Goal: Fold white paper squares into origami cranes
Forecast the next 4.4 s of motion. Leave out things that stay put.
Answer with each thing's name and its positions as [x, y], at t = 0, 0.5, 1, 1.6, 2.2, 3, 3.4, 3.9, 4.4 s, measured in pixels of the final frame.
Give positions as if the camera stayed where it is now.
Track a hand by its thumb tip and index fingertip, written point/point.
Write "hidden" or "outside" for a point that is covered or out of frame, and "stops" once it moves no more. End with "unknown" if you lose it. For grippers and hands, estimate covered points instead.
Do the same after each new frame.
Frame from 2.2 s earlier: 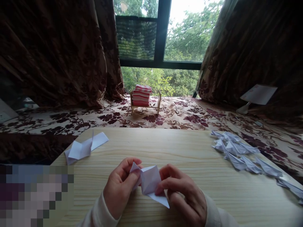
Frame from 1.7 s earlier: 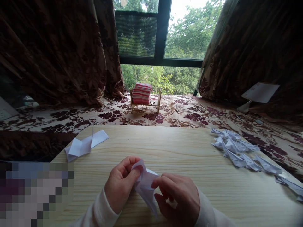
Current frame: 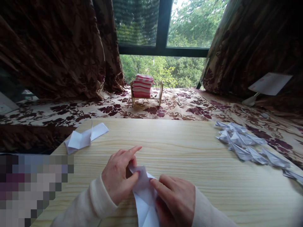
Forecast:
partly folded white paper: [144, 197] [145, 191] [145, 187] [147, 189] [149, 189] [149, 192] [151, 192] [151, 193] [151, 190]
left hand: [136, 170]/[143, 148] [137, 166]/[131, 175] [139, 160]/[139, 162] [140, 170]/[139, 177] [142, 169]/[144, 175] [143, 173]/[146, 181] [142, 176]/[145, 181] [141, 183]/[148, 181] [141, 190]/[150, 180]
right hand: [163, 201]/[151, 189] [163, 199]/[153, 187] [163, 197]/[153, 178] [161, 193]/[154, 177] [161, 191]/[155, 173] [160, 189]/[151, 181] [165, 182]/[153, 172] [160, 184]/[154, 181] [161, 186]/[154, 182]

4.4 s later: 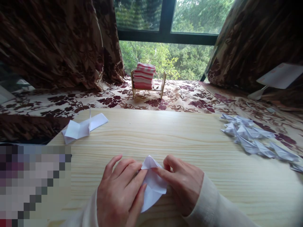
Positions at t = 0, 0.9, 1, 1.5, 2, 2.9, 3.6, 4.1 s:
partly folded white paper: [152, 182] [154, 182] [154, 183] [159, 184] [156, 184] [164, 195] [167, 187] [168, 191]
left hand: [142, 182]/[152, 172] [143, 183]/[154, 173] [144, 183]/[155, 173] [150, 186]/[159, 171] [146, 182]/[156, 170] [156, 196]/[164, 184] [171, 226]/[169, 195] [196, 11]/[209, 6]
right hand: [163, 177]/[155, 173] [163, 176]/[152, 166] [162, 176]/[152, 167] [176, 170]/[157, 156] [168, 169]/[159, 166] [169, 188]/[190, 202] [167, 166]/[169, 170] [165, 170]/[169, 172]

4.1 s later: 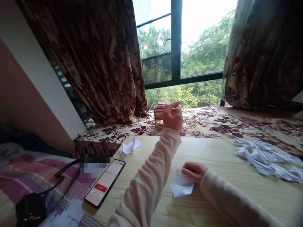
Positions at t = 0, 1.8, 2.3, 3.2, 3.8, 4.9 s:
partly folded white paper: [183, 184] [177, 173] stops
left hand: [176, 108]/[182, 103] [176, 185]/[182, 185] [175, 180]/[180, 180] [165, 171]/[167, 168] [170, 171]/[172, 176] [178, 186]/[181, 179]
right hand: [179, 169]/[183, 174] [183, 173]/[185, 177] [182, 174]/[183, 177] [182, 172]/[184, 177] [180, 172]/[183, 179] [183, 177]/[178, 172]

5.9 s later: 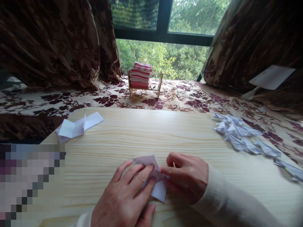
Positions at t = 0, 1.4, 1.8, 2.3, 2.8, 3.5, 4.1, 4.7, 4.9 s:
partly folded white paper: [154, 176] [152, 174] [154, 178] [154, 180] [157, 176] [162, 180] [162, 182] [162, 177] [167, 184]
left hand: [153, 200]/[158, 180] [139, 169]/[141, 163] [146, 167]/[146, 172] [148, 167]/[150, 176] [147, 166]/[146, 175] [152, 179]/[157, 179] [158, 196]/[160, 185] [164, 196]/[159, 193] [155, 178]/[156, 185]
right hand: [167, 181]/[160, 174] [163, 168]/[164, 175] [162, 173]/[165, 179] [160, 174]/[164, 179] [163, 168]/[173, 176] [163, 166]/[168, 165] [160, 171]/[160, 174] [163, 172]/[161, 175] [168, 167]/[164, 168]

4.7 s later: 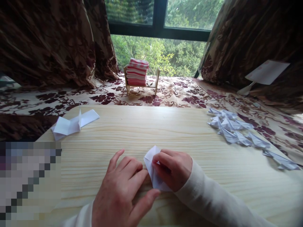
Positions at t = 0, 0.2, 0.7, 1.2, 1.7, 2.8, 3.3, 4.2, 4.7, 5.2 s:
partly folded white paper: [155, 169] [159, 175] [147, 167] [146, 167] [148, 168] [149, 173] [150, 172] [151, 172] [148, 170] [148, 169]
left hand: [155, 186]/[151, 183] [148, 170]/[149, 177] [137, 160]/[140, 164] [141, 170]/[140, 165] [139, 168]/[140, 168] [143, 169]/[146, 168] [145, 168]/[148, 168] [146, 171]/[147, 171] [142, 174]/[148, 168] [143, 170]/[146, 167]
right hand: [156, 165]/[154, 168] [161, 159]/[157, 161] [155, 164]/[160, 167] [152, 166]/[158, 169] [155, 162]/[160, 170] [156, 170]/[149, 163] [157, 169]/[151, 161] [156, 164]/[157, 171] [146, 174]/[151, 172] [152, 168]/[153, 170]

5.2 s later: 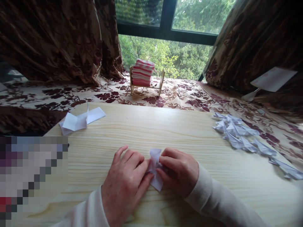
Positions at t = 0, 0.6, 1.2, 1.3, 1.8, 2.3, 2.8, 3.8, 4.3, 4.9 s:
partly folded white paper: [155, 169] [155, 173] [156, 177] [156, 178] [156, 179] [157, 180] [158, 178] [162, 185] stops
left hand: [150, 169]/[153, 166] [150, 165]/[149, 172] [150, 160]/[148, 172] [151, 161]/[149, 171] [149, 169]/[149, 175] [149, 172]/[152, 179] [156, 181]/[155, 180] [155, 184]/[159, 174] [156, 184]/[159, 174] [155, 192]/[159, 179]
right hand: [158, 168]/[159, 170] [156, 164]/[163, 170] [156, 169]/[164, 173] [156, 167]/[164, 170] [160, 167]/[164, 177] [160, 173]/[156, 172] [162, 171]/[160, 174] [170, 181]/[164, 178] [169, 178]/[171, 187] [170, 183]/[171, 190]

